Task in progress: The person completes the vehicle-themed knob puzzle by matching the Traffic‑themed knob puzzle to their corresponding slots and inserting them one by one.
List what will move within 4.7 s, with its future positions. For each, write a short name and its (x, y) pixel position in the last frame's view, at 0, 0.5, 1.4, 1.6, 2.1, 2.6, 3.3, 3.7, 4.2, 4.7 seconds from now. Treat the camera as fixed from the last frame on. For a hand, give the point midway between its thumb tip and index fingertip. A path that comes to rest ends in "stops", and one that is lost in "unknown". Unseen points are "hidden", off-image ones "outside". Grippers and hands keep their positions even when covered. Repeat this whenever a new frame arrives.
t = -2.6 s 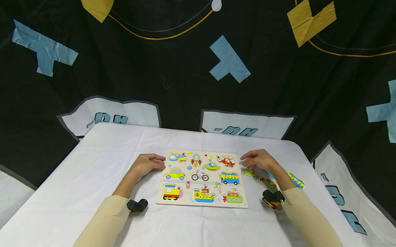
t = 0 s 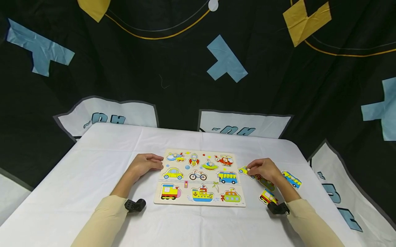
yellow car puzzle piece: (247, 172) (246, 169) (226, 164) (220, 164) (208, 163) (194, 164) (178, 173) (175, 173) stops
right hand: (242, 169) (242, 166) (220, 161) (215, 161) (203, 160) (190, 162) (174, 169) (171, 171) stops

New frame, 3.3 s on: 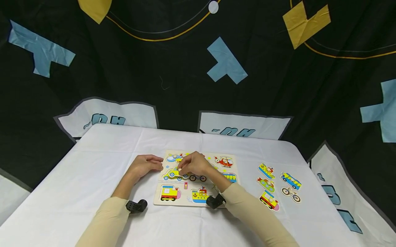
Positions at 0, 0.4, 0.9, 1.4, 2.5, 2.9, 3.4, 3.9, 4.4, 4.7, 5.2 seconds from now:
right hand: (174, 170) (171, 172) (169, 172) (169, 172) (170, 170) (182, 164) (204, 156) (231, 156) (254, 164) (266, 169) (280, 179)

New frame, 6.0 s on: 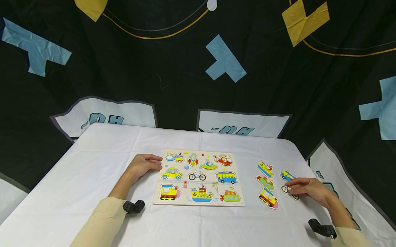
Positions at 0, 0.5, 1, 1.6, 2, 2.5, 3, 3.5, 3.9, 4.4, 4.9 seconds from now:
bicycle puzzle piece: (290, 192) (290, 192) (290, 191) (286, 186) (274, 177) (256, 169) (238, 167) (222, 169) (209, 172) (200, 175) (197, 176)
right hand: (281, 187) (282, 189) (282, 188) (278, 182) (265, 173) (247, 165) (230, 164) (214, 167) (202, 169) (192, 172) (190, 174)

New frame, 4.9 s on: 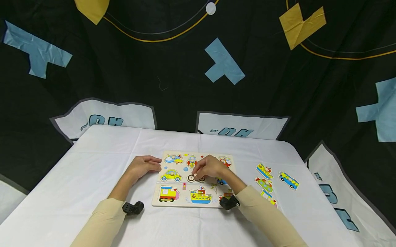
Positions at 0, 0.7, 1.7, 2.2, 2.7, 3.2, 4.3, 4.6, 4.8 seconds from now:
right hand: (190, 176) (189, 177) (213, 162) (234, 158) (256, 158) (274, 162) (282, 175) stops

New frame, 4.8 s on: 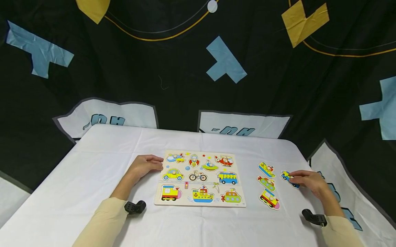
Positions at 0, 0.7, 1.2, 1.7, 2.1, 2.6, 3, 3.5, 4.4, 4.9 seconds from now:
blue and yellow bus puzzle piece: (291, 179) (291, 179) (290, 179) (289, 178) (286, 175) (278, 171) (270, 170) (255, 171) (236, 172) (230, 176)
right hand: (283, 176) (284, 176) (284, 176) (283, 175) (280, 173) (271, 169) (263, 167) (249, 169) (230, 170) (224, 175)

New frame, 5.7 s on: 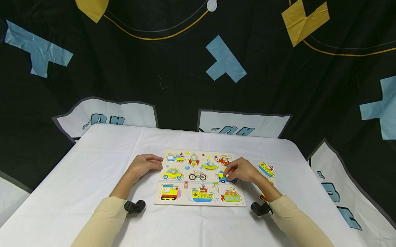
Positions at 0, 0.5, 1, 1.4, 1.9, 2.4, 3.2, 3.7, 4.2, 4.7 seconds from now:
red and yellow train puzzle piece: (263, 198) (263, 198) (263, 198) (263, 198) (263, 198) (263, 198) (268, 199) (269, 199) (269, 199) (267, 190)
right hand: (221, 177) (221, 177) (226, 172) (236, 171) (251, 177) (259, 182) (264, 197) (264, 197) (263, 197) (261, 189)

